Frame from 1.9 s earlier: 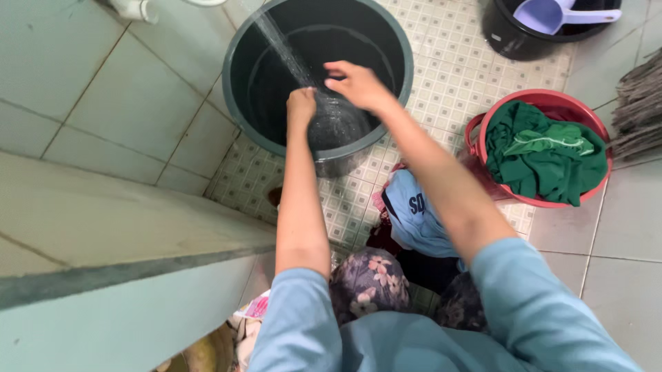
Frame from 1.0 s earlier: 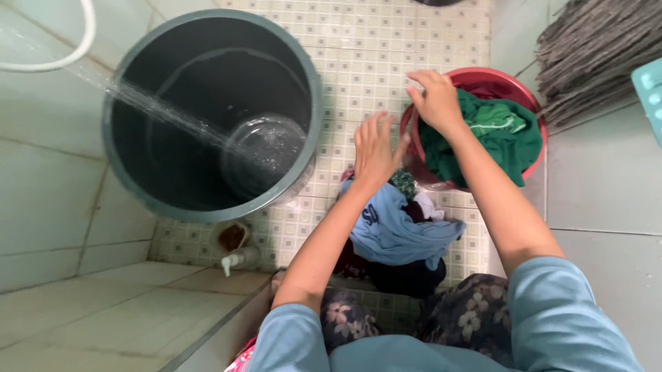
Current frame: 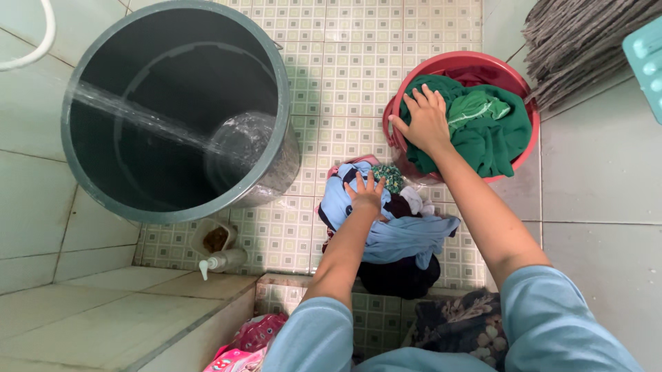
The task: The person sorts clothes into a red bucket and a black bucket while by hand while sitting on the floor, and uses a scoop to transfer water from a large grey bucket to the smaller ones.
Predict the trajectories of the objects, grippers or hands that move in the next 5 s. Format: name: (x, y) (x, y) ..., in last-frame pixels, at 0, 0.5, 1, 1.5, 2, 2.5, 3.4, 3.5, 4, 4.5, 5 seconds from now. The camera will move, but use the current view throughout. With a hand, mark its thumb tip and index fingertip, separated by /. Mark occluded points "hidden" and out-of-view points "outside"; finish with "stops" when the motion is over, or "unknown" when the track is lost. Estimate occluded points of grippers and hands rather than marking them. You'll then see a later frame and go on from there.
large grey bucket: (180, 114) (180, 114) (180, 114) (180, 114) (180, 114) (216, 110) (221, 86) (207, 86) (224, 99) (174, 113) (213, 114)
left hand: (386, 223)/(382, 176) (385, 221)/(377, 173) (253, 97)/(261, 95) (185, 127)/(195, 116) (159, 110)/(153, 106) (153, 161)/(119, 160) (155, 145)/(122, 141) (143, 148)/(107, 145) (160, 161)/(127, 157) (113, 180)/(76, 179) (151, 179)/(119, 177)
right hand: (391, 119)/(406, 96) (388, 118)/(402, 98) (302, 84)/(301, 66) (181, 91)/(174, 93) (219, 75)/(211, 43) (314, 84)/(312, 55) (324, 66)/(325, 31) (314, 59)/(316, 22) (332, 74)/(329, 41) (286, 69)/(280, 34) (289, 67)/(297, 29)

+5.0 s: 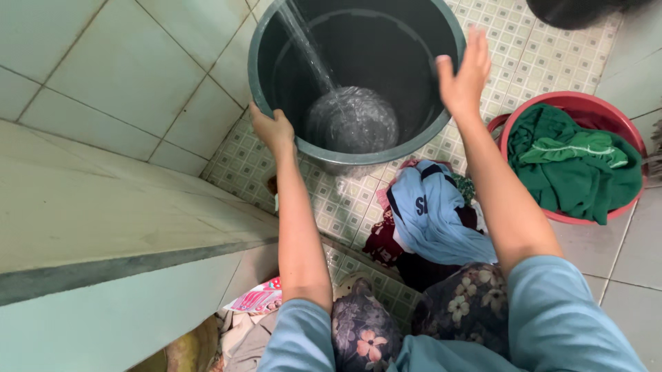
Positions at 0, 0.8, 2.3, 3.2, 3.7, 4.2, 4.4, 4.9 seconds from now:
large grey bucket: (357, 74) (378, 73) (469, 46) (347, 75) (336, 81) (287, 65) (290, 61) (295, 55)
left hand: (275, 112)/(250, 100) (305, 139)/(290, 136) (422, 116)/(418, 108) (246, 108)/(229, 100) (254, 116)/(236, 106) (237, 120)/(216, 117) (242, 115)/(213, 117) (433, 88)/(426, 83)
right hand: (445, 57)/(474, 25) (467, 57)/(472, 32) (457, 104)/(457, 58) (441, 60)/(446, 39) (435, 56)/(435, 54) (493, 100)/(525, 88) (483, 100)/(518, 87) (527, 109)/(533, 111)

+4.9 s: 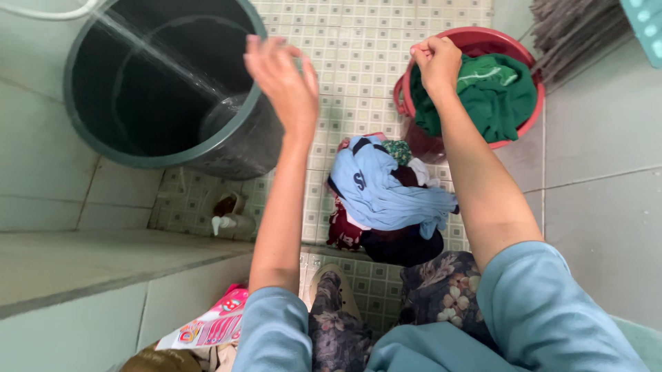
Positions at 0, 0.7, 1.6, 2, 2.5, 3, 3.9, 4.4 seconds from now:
small green cloth with pale trim: (486, 74) (466, 83) (399, 173) (407, 178) (397, 175) stops
dark green garment: (482, 101) (482, 101) (482, 101) (473, 94) (407, 44) (382, 64) (367, 31) (403, 34)
left hand: (305, 61)/(295, 58) (447, 127)/(439, 96) (398, 171)/(396, 151) (401, 205)/(397, 180) (409, 99)/(392, 70) (351, 71)/(365, 62) (321, 53)/(325, 38) (400, 69)/(413, 44)
right hand: (414, 50)/(419, 50) (449, 98)/(465, 65) (439, 86)/(444, 63) (444, 103)/(462, 72) (422, 7)/outside (430, 47)/(395, 57) (390, 22)/(405, 10) (422, 18)/(411, 34)

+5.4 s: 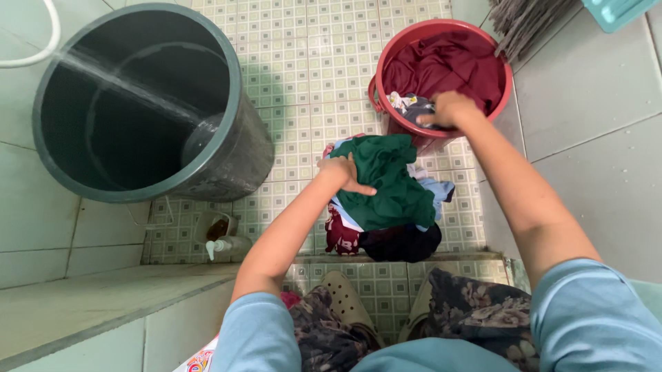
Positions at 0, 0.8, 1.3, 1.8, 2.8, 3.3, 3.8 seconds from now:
dark green garment: (385, 184) (370, 173) stops
small dark grey patterned garment: (416, 109) (325, 94) (353, 72) (380, 126) (374, 186) (355, 167) (355, 167)
large maroon garment: (447, 68) (447, 68) (447, 68) (447, 68) (432, 76) (399, 65) (356, 51)
left hand: (376, 194)/(347, 157) (318, 60)/(352, 64) (342, 46)/(354, 53) (373, 136)/(378, 136) (368, 214)/(377, 159) (384, 196)/(381, 140) (278, 94)/(316, 87)
right hand: (422, 121)/(433, 101) (346, 91)/(340, 44) (364, 43)/(359, 47) (385, 110)/(384, 111) (446, 84)/(465, 67) unknown

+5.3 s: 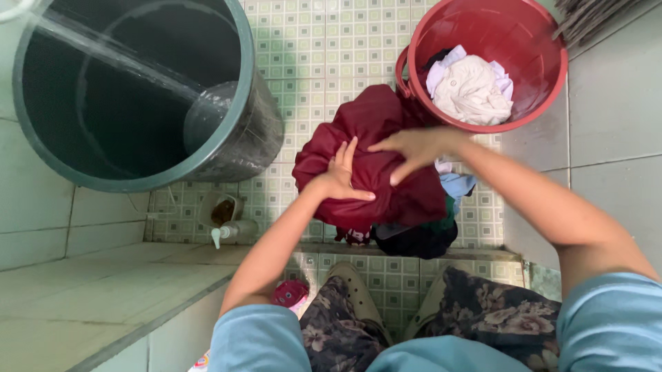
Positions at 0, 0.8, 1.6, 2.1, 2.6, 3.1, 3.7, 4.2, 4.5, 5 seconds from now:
off-white garment: (472, 91) (467, 92) (487, 5) (376, 41) (367, 30) (369, 56) (403, 159) (403, 159) (397, 170) (391, 173)
lavender-white shirt with badge: (447, 67) (447, 67) (447, 67) (447, 67) (447, 67) (447, 67) (447, 67) (463, 79) (466, 76) (473, 61)
left hand: (370, 201)/(354, 136) (404, 165)/(394, 128) (439, 48)/outside (314, 20)/(340, 1) (318, 79)/(327, 64) (336, 63)/(333, 33) (394, 179)/(377, 122) (386, 149)/(386, 127) (379, 160)/(375, 141) (390, 157)/(384, 131)
right hand: (396, 177)/(373, 146) (473, 101)/(479, 64) outside (427, 89)/(408, 36) (407, 8)/outside (410, 9)/(389, 18) (422, 135)/(411, 136) (462, 97)/(472, 55) (467, 103)/(465, 65) (482, 58)/(492, 35)

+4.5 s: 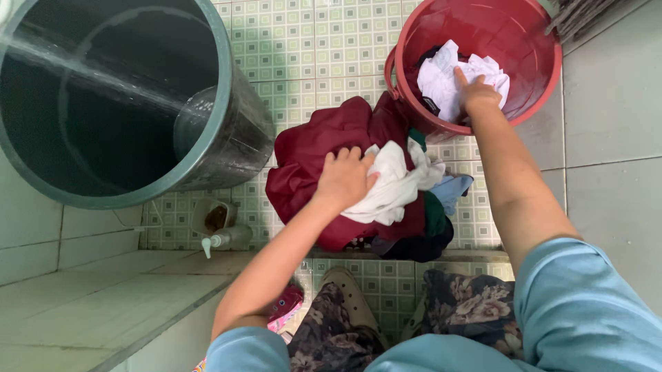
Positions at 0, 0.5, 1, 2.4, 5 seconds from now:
off-white garment: (391, 184) (386, 195) (378, 209) stops
lavender-white shirt with badge: (460, 83) (467, 71) (429, 61) (333, 130) (349, 176)
wet dark maroon garment: hidden (463, 105) (463, 105) (463, 105) (387, 32)
left hand: (373, 173)/(368, 153) (384, 169)/(377, 143) (351, 106)/(351, 88) (347, 131)/(336, 95) (316, 28)/(298, 5)
right hand: (462, 110)/(459, 71) (475, 65)/(485, 42) outside (364, 81)/(344, 65) (462, 6)/(452, 26)

